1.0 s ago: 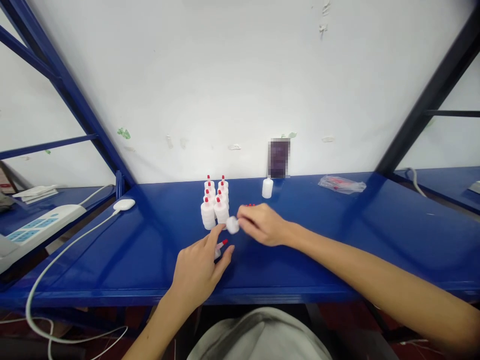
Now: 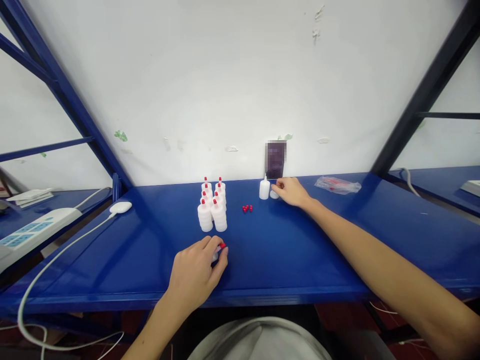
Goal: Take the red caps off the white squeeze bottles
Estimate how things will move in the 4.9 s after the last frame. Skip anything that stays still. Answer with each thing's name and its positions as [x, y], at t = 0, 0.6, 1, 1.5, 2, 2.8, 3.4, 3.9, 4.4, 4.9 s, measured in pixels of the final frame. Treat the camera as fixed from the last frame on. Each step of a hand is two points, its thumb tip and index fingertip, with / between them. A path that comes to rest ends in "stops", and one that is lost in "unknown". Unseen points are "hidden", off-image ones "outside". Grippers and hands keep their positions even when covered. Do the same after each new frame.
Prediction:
white nozzle top: [217, 253] [218, 253] [219, 247] [220, 250] [219, 252] [220, 250] [218, 245] [271, 172] [275, 190] [274, 190]
left hand: [223, 248]/[220, 251] [221, 252]/[217, 257] [223, 250]/[227, 239] [224, 254]/[219, 255] [223, 252]/[222, 253] [227, 251]/[225, 251] [225, 248]/[225, 228] [229, 250]/[218, 264] [221, 247]/[209, 268] [219, 250]/[219, 261]
right hand: [274, 185]/[280, 192] [223, 253]/[226, 247] [226, 248]/[228, 242] [225, 252]/[229, 250] [251, 202]/[245, 202] [244, 210]/[246, 211] [229, 233]/[231, 236] [277, 168]/[277, 176] [274, 179]/[278, 187] [257, 189]/[262, 194]

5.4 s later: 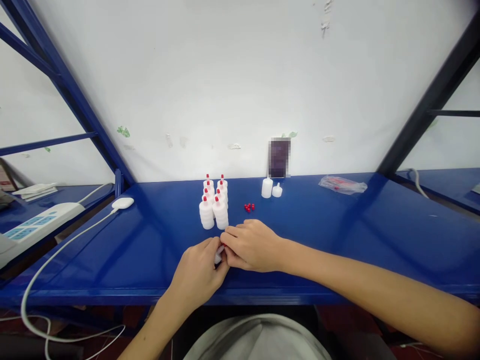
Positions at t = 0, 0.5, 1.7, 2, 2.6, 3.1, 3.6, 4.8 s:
white nozzle top: [219, 255] [221, 253] [216, 255] [217, 254] [217, 254] [218, 251] [281, 168] [273, 187]
left hand: [224, 253]/[221, 261] [227, 251]/[224, 256] [226, 248]/[215, 261] [226, 248]/[215, 262] [226, 248]/[215, 263] [225, 248]/[220, 257] [227, 249]/[224, 251] [226, 249]/[218, 257]
right hand: [224, 252]/[231, 248] [225, 251]/[230, 245] [257, 197]/[260, 205] [257, 213]/[261, 214] [256, 213]/[257, 213] [224, 242]/[235, 250] [290, 163]/[288, 175] [240, 223]/[246, 223]

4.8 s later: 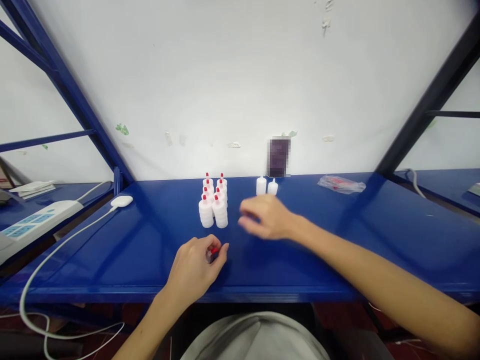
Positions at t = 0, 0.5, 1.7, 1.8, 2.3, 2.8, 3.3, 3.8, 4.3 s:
white nozzle top: [210, 254] [218, 249] [219, 254] [219, 254] [220, 249] [219, 250] [282, 166] [273, 184] [274, 183]
small red cap: [215, 249] hidden [254, 204] [253, 206] hidden hidden hidden hidden hidden
left hand: [224, 247]/[217, 255] [224, 252]/[226, 232] [226, 250]/[232, 239] [226, 250]/[232, 240] [228, 249]/[233, 227] [229, 254]/[230, 222] [212, 247]/[213, 267] [224, 244]/[222, 252] [226, 250]/[222, 257]
right hand: [239, 222]/[245, 222] [225, 249]/[223, 241] [256, 206]/[255, 205] [257, 208]/[254, 208] [247, 214]/[250, 216] [222, 246]/[226, 250] [288, 161]/[286, 168] [274, 172]/[275, 178] [225, 249]/[228, 245]

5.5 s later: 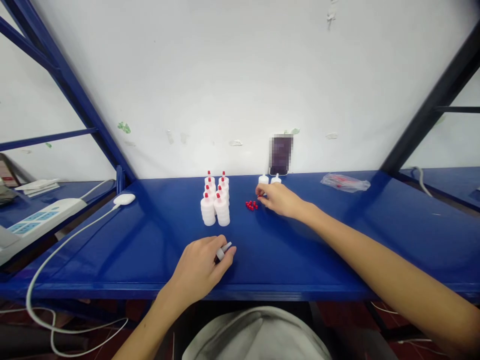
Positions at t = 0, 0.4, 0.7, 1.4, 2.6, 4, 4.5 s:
white nozzle top: [221, 253] [221, 253] [222, 247] [257, 182] hidden [277, 177] [277, 177]
white nozzle top: [221, 203] [221, 203] [221, 203] [221, 203] [221, 203] [218, 222] [225, 237]
small red cap: [218, 195] [218, 195] [218, 195] [218, 195] [218, 195] [218, 211] [232, 231]
left hand: [233, 248]/[217, 261] [233, 248]/[220, 261] [229, 247]/[227, 248] [215, 234]/[209, 216] [214, 227]/[213, 208] [220, 232]/[218, 218] [226, 245]/[230, 229]
right hand: [260, 199]/[255, 196] [260, 205]/[256, 205] [250, 209]/[249, 212] [263, 176]/[262, 182] [265, 185]/[260, 177] [224, 223]/[222, 222] [232, 229]/[234, 233]

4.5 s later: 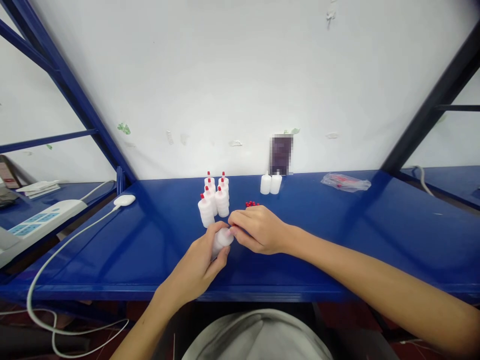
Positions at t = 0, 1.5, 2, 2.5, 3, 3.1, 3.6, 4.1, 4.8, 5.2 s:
white nozzle top: [225, 237] [221, 239] [222, 239] [221, 239] [261, 187] [267, 190] [266, 194] stops
small red cap: [232, 231] [255, 195] [252, 206] hidden hidden hidden hidden hidden hidden hidden
small red cap: hidden hidden hidden hidden [226, 236] [225, 235] [226, 236] hidden hidden [255, 197]
left hand: [226, 245]/[230, 229] [227, 242]/[220, 242] [228, 243]/[221, 240] [227, 242]/[221, 240] [228, 241]/[223, 235] [228, 241]/[222, 241] [227, 242]/[221, 246] [225, 248]/[220, 253] [220, 243]/[216, 247] [222, 243]/[217, 249]
right hand: [232, 230]/[234, 234] [255, 196]/[252, 192] [249, 212]/[247, 211] [241, 214]/[244, 219] [265, 184]/[266, 191] [271, 185]/[274, 191] [267, 185]/[273, 194] [227, 253]/[228, 253] [234, 233]/[243, 235] [256, 195]/[253, 191]

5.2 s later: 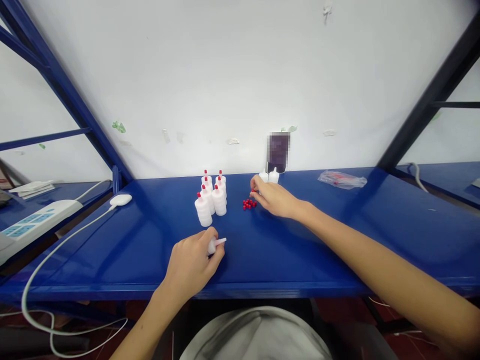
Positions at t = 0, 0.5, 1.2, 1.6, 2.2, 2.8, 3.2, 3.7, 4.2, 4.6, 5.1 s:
white nozzle top: [214, 245] [214, 245] [217, 242] [265, 176] [264, 189] [264, 191] [264, 191] [264, 191] hidden hidden hidden
small red cap: [253, 195] [247, 205] hidden hidden hidden hidden hidden hidden hidden hidden hidden
small red cap: hidden hidden hidden [221, 242] [221, 243] [222, 234] hidden hidden hidden [251, 205] [250, 204]
left hand: [219, 241]/[214, 247] [222, 241]/[217, 248] [225, 244]/[222, 238] [226, 244]/[224, 239] [227, 242]/[225, 241] [221, 243]/[219, 249] [223, 243]/[215, 252] [221, 243]/[217, 250] stops
right hand: [253, 193]/[251, 189] [250, 209]/[247, 212] [223, 241]/[229, 247] [269, 169]/[275, 179] [263, 181]/[271, 191] [225, 241]/[226, 236] [225, 244]/[231, 243] [224, 242]/[228, 240] [254, 197]/[247, 196] [256, 211]/[253, 210] [255, 209]/[252, 207]

